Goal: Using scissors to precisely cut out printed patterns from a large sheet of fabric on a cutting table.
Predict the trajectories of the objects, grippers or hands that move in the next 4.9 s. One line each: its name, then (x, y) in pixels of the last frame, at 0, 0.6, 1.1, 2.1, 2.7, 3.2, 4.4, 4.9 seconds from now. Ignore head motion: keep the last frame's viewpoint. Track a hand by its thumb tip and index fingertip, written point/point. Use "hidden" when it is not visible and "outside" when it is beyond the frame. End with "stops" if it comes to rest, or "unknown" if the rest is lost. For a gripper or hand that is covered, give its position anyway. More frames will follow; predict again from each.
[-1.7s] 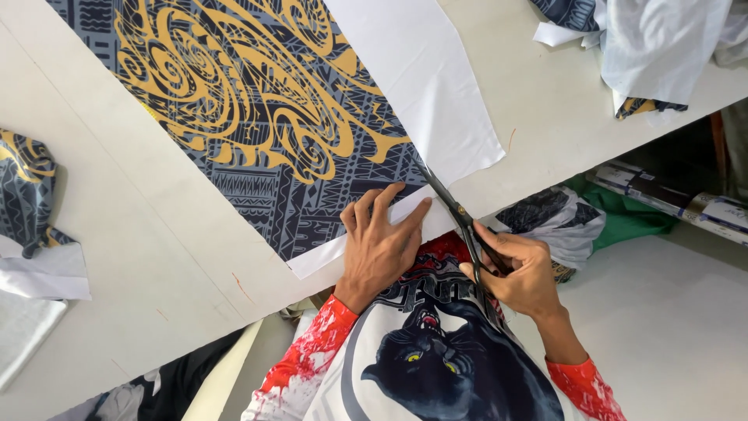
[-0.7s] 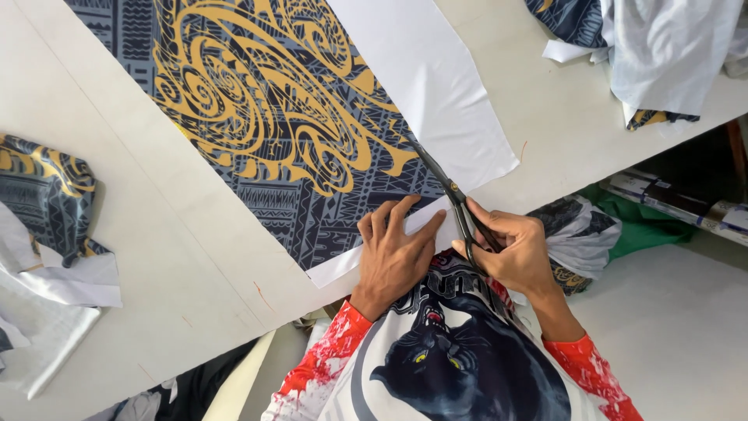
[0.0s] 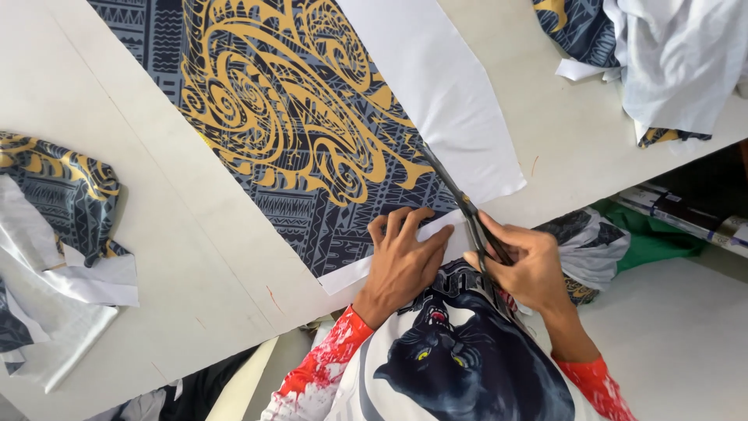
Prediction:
black tailor's scissors: (470, 210) (461, 198) (452, 183) (442, 165) (427, 139) (415, 122) (373, 67) (364, 46)
left hand: (443, 239)/(451, 230) (465, 242)/(462, 211) (459, 243)/(460, 210) (453, 245)/(456, 216) (455, 242)/(457, 213) (451, 244)/(458, 211) stops
right hand: (470, 256)/(479, 215) (470, 247)/(474, 210) (465, 234)/(465, 197) (456, 213)/(456, 180) (443, 183)/(440, 152) (429, 161)/(427, 135) (385, 100)/(383, 81) (374, 78)/(375, 60)

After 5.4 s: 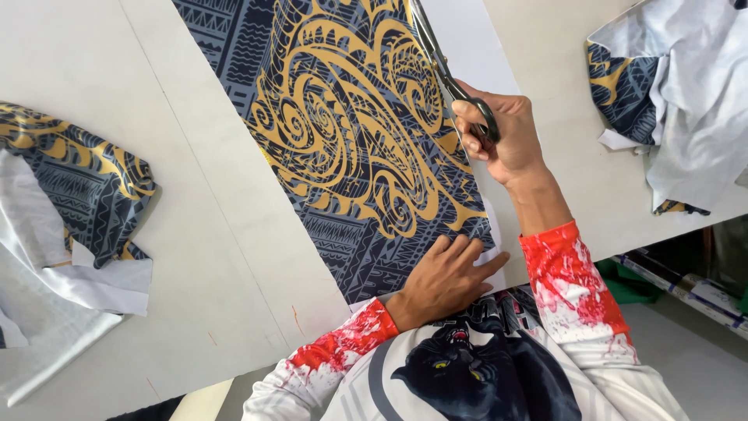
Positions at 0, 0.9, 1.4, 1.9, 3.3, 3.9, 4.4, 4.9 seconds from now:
black tailor's scissors: (446, 76) (427, 41) (423, 25) (416, 7) outside outside outside outside
right hand: (453, 105)/(449, 88) (433, 70)/(433, 42) (419, 40)/(417, 17) (404, 11)/outside outside outside outside outside

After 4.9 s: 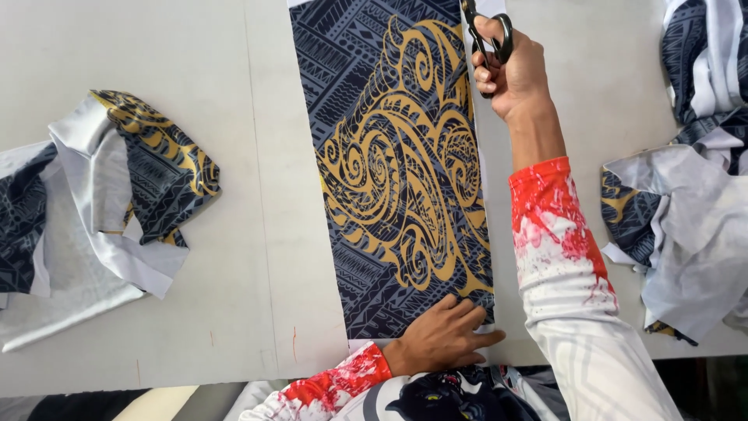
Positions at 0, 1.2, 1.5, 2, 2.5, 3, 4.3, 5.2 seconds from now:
black tailor's scissors: (479, 29) (523, 205) (493, 276) (391, 350) outside outside (630, 345) (623, 285)
narrow navy and gold printed fabric panel: (400, 178) (362, 170) (338, 179) (154, 234) (242, 192) (453, 155) outside hidden
white fabric offcut strip: (492, 9) (522, 234) (510, 263) (453, 306) hidden hidden hidden hidden
small bunch of cut printed fabric pieces: (105, 210) (105, 210) (105, 210) (105, 210) (135, 200) (374, 148) outside hidden
heap of white and navy printed fabric pieces: (684, 236) (684, 236) (684, 236) (684, 236) (684, 236) (684, 236) (684, 236) (716, 222)
left hand: (482, 360)/(501, 332) (376, 291)/(362, 269) (301, 281)/(301, 276) outside (213, 204)/(143, 189) (429, 170)/(419, 155) (370, 143)/(331, 120) (408, 154)/(358, 127)
right hand: (479, 26)/(476, 31) (537, 199)/(539, 171) (508, 251)/(523, 221) (438, 311)/(461, 286) (450, 394)/(486, 382) outside (528, 298)/(535, 275) (692, 184)/(706, 160)

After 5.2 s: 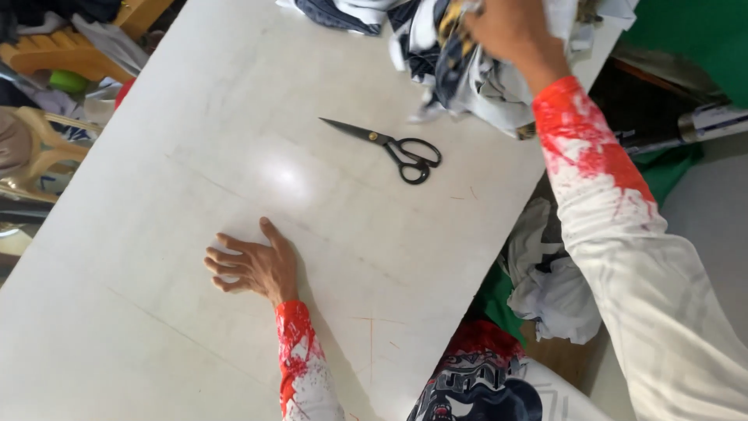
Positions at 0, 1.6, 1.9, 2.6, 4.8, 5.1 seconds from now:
heap of white and navy printed fabric pieces: (479, 64) (459, 136) stops
large navy and gold printed fabric sheet: hidden (554, 304) (667, 336) (688, 271) (120, 306) (254, 234)
right hand: (455, 58)/(442, 39) (589, 337)/(590, 339) outside outside unknown

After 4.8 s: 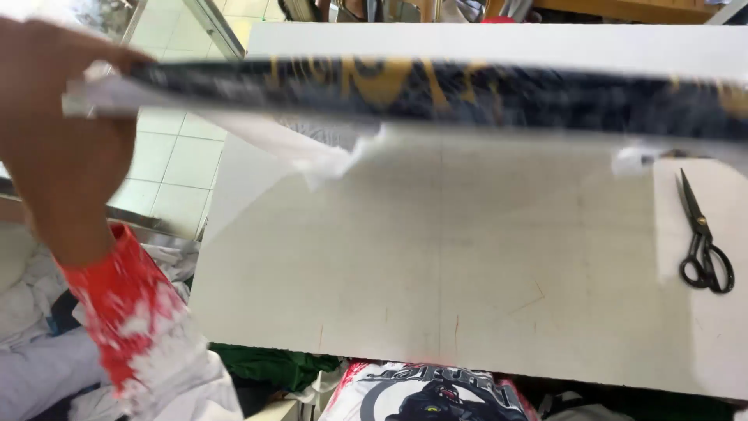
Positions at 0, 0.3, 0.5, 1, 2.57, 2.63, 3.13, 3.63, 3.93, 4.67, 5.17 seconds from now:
black tailor's scissors: (701, 232) (701, 232) (701, 232) (701, 232) hidden hidden hidden outside outside (344, 291) (248, 324)
large navy and gold printed fabric sheet: (432, 99) (484, 166) (480, 157) (474, 174) (510, 181) (511, 183) (510, 191) (511, 191) (509, 196) (409, 244) (409, 244)
left hand: (134, 58)/(150, 58) (273, 217)/(279, 217) (287, 239)/(295, 236) (258, 272)/(275, 259) (280, 265)/(270, 272) (278, 264)/(269, 273) (285, 268)/(264, 266) (293, 281)/(273, 278) (284, 294)/(272, 286) (298, 271)/(270, 194) (291, 294)/(286, 206)

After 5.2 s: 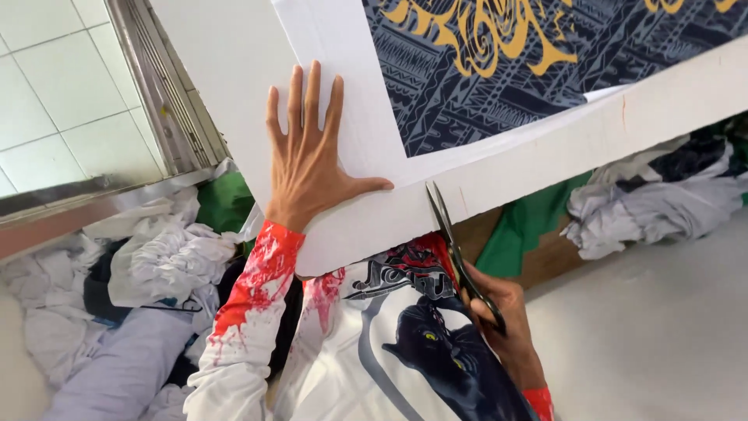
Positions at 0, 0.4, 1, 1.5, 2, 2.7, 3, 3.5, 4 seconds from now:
black tailor's scissors: (456, 255) (433, 229) (427, 213) (424, 197) (417, 177) (406, 133) (403, 122) (393, 89) (384, 62)
right hand: (476, 304)/(460, 261) (438, 275)/(438, 235) (431, 261)/(434, 221) (433, 245)/(433, 205) (427, 230)/(427, 186) (421, 181)/(417, 143) (419, 167)/(415, 133) (410, 133)/(405, 101) (400, 108)/(396, 75)

